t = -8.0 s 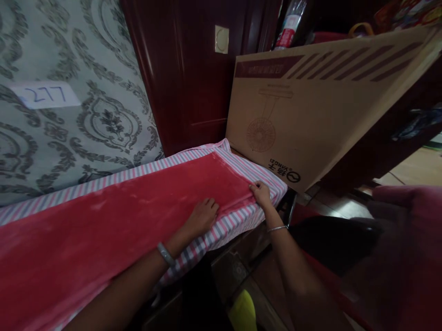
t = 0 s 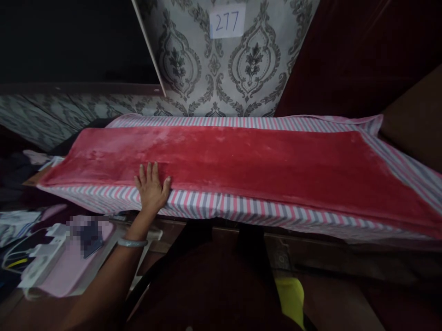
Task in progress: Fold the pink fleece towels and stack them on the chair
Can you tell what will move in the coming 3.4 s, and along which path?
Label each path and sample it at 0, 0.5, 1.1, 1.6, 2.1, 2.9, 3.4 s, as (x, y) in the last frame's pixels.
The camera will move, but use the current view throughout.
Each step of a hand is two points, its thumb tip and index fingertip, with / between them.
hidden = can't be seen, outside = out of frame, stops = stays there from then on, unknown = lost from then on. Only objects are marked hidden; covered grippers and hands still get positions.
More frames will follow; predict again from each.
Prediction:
left hand: (170, 177)/(156, 162) (169, 177)/(157, 163) (167, 179)/(166, 172) (172, 141)/(176, 141) (189, 129)/(189, 131) (194, 127)/(193, 130) (207, 126)/(205, 129)

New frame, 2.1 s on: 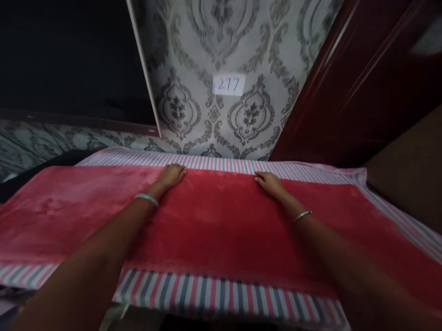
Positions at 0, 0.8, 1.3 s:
left hand: (185, 170)/(185, 170) (191, 167)/(189, 169) (206, 166)/(202, 168)
right hand: (256, 177)/(252, 173) (253, 175)/(252, 174) (252, 167)/(254, 172)

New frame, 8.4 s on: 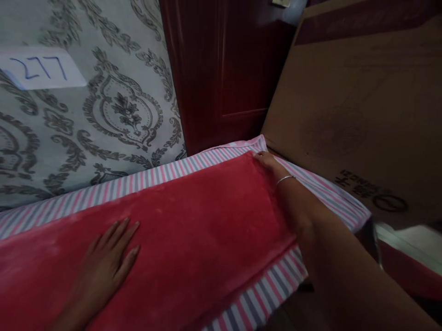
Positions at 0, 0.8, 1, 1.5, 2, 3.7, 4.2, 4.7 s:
left hand: (132, 249)/(136, 224) (136, 242)/(136, 220) (136, 244)/(138, 221) (154, 261)/(152, 231) outside/(142, 311) unknown

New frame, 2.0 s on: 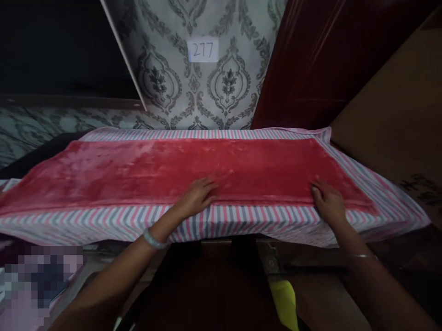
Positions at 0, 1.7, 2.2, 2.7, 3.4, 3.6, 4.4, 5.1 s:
pink fleece towel: (197, 169) hidden hidden (186, 175) (205, 175) (211, 175) (209, 172) (210, 168)
right hand: (308, 188)/(304, 181) (173, 199)/(167, 186) (160, 216)/(152, 201) (161, 193)/(162, 177) (173, 155)/(179, 145) (175, 153)/(179, 142) unknown

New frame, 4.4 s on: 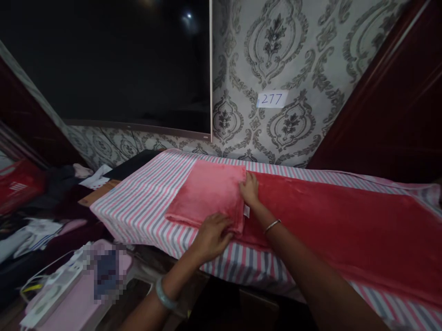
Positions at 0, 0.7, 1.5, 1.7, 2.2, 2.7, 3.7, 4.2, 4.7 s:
pink fleece towel: (276, 210) (271, 203) (271, 203) (271, 203) (271, 203) (271, 203) (271, 203) (271, 203) (275, 187)
left hand: (228, 228)/(233, 218) (207, 199)/(203, 185) (215, 173)/(212, 167) (205, 170)/(202, 165) (213, 189)/(212, 177) (213, 202)/(216, 189) unknown

